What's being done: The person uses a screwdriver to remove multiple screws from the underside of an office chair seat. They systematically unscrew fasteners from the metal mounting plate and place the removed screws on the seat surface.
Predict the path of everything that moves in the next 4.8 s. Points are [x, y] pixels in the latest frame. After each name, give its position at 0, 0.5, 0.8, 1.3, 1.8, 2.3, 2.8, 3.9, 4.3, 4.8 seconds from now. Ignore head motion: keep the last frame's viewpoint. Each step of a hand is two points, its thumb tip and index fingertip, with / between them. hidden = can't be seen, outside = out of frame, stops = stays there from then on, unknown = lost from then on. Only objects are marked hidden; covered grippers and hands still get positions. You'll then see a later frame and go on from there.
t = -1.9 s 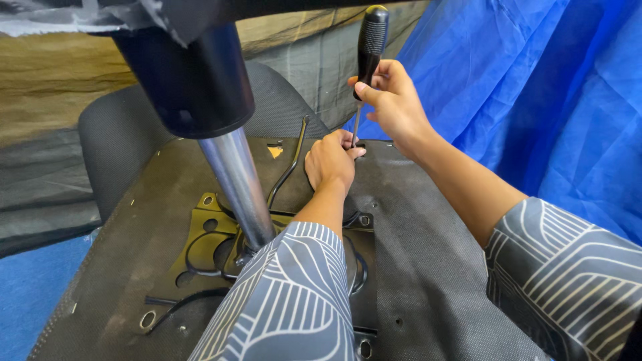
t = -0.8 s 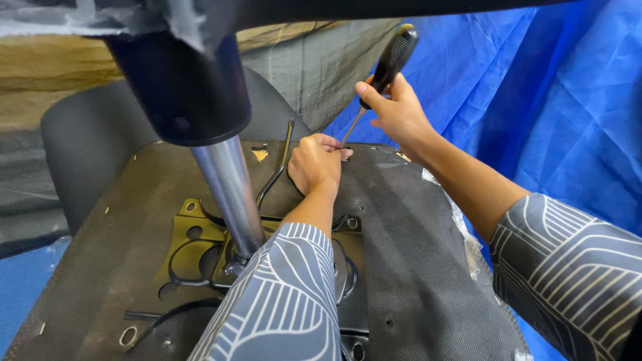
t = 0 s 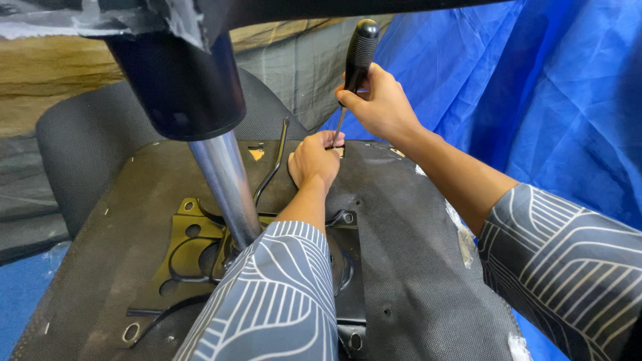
black and yellow handled screwdriver: [355, 73] [341, 77] [357, 80] [375, 79] [371, 72] [360, 75] [372, 74] [376, 73] [388, 78] [387, 74]
left hand: [339, 147]/[339, 139] [337, 147]/[321, 124] [341, 150]/[324, 133] [340, 147]/[324, 123] [347, 149]/[337, 146] [340, 151]/[336, 145] [345, 151]/[334, 147] stops
right hand: [342, 95]/[350, 84] [331, 107]/[345, 94] [334, 98]/[343, 93] [347, 103]/[370, 74] [358, 88]/[369, 71] [338, 96]/[350, 88] [351, 86]/[366, 87] [356, 90]/[373, 83] [362, 87]/[376, 84] [364, 92]/[373, 79]

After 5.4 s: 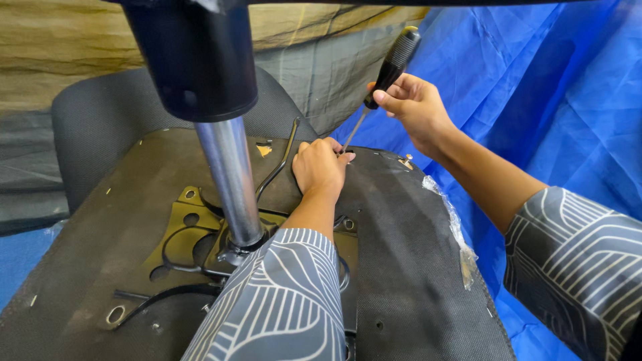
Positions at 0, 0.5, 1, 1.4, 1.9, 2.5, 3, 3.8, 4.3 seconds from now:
black and yellow handled screwdriver: [388, 76] [396, 85] [395, 85] [398, 90] [394, 84] [394, 84] [401, 88] [385, 80] [375, 83]
right hand: [375, 94]/[375, 87] [368, 100]/[380, 90] [375, 99]/[383, 89] [377, 111]/[396, 83] [375, 100]/[397, 84] [373, 100]/[395, 82] [380, 101]/[405, 88] [364, 103]/[387, 78] [353, 104]/[363, 90]

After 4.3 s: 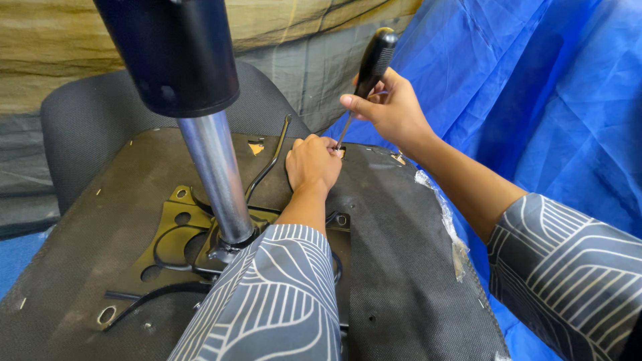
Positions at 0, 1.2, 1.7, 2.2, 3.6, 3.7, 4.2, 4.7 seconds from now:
black and yellow handled screwdriver: [367, 78] [341, 80] [376, 79] [370, 75] [362, 74] [365, 72] [356, 75] [368, 75]
right hand: [345, 100]/[355, 86] [335, 102]/[337, 90] [350, 99]/[364, 88] [353, 99]/[368, 76] [345, 97]/[359, 90] [349, 97]/[358, 83] [338, 102]/[349, 89] [349, 90]/[361, 77]

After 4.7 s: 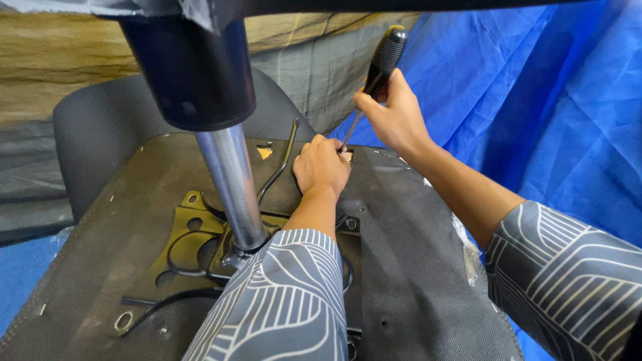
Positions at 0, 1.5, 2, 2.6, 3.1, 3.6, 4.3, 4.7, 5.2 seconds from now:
black and yellow handled screwdriver: [376, 78] [376, 76] [361, 80] [360, 80] [361, 82] [373, 80] [386, 76] [380, 80] [389, 80]
right hand: [357, 94]/[369, 81] [364, 96]/[375, 72] [347, 97]/[369, 75] [346, 100]/[353, 91] [349, 97]/[352, 96] [353, 103]/[368, 86] [367, 93]/[378, 77] [359, 104]/[381, 88] [366, 91]/[381, 83]

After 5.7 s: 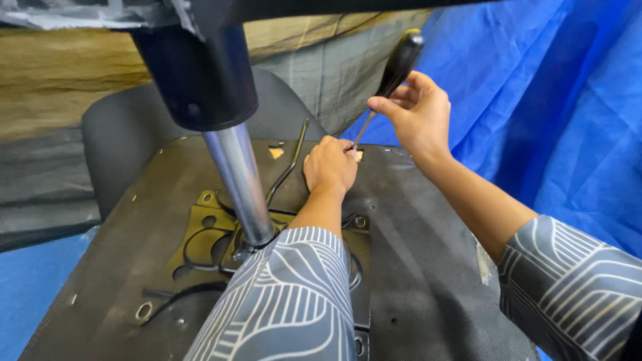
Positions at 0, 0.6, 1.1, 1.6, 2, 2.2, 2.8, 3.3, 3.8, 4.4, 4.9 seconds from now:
black and yellow handled screwdriver: [390, 80] [351, 89] [392, 77] [379, 70] [378, 71] [381, 71] [382, 74] [391, 79] [383, 78] [393, 82] [389, 73]
left hand: [353, 150]/[352, 146] [357, 156]/[354, 151] [362, 154]/[358, 152] [369, 157]/[355, 152] [366, 154]/[362, 155] [366, 154]/[361, 152] [370, 157]/[359, 149] [367, 155]/[361, 146] [366, 154]/[364, 149] [365, 150]/[362, 145] [369, 157]/[358, 143]
right hand: [375, 101]/[386, 84] [338, 111]/[343, 102] [371, 89]/[371, 91] [362, 91]/[369, 90] [366, 88]/[364, 85] [369, 88]/[365, 94] [371, 91]/[373, 91] [378, 90]/[399, 65] [370, 95]/[393, 77] [368, 99]/[374, 93] [373, 93]/[375, 89]

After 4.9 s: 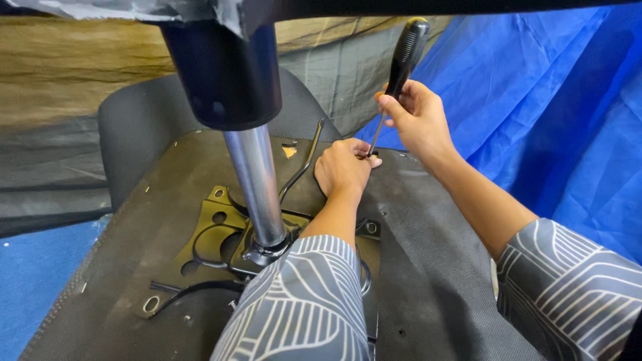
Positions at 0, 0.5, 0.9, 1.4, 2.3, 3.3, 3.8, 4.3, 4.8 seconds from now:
black and yellow handled screwdriver: [398, 76] [416, 89] [419, 87] [391, 77] [411, 84] [395, 82] [396, 82] [403, 84] [388, 86]
left hand: [377, 160]/[366, 146] [370, 156]/[366, 145] [367, 155]/[362, 143] [372, 157]/[361, 144] [369, 155]/[365, 147] stops
right hand: [382, 97]/[384, 92] [386, 103]/[393, 105] [390, 106]/[400, 97] [378, 102]/[386, 85] [383, 98]/[408, 71] [379, 97]/[396, 73] [375, 97]/[388, 85] [377, 98]/[384, 90] [374, 111]/[378, 92]

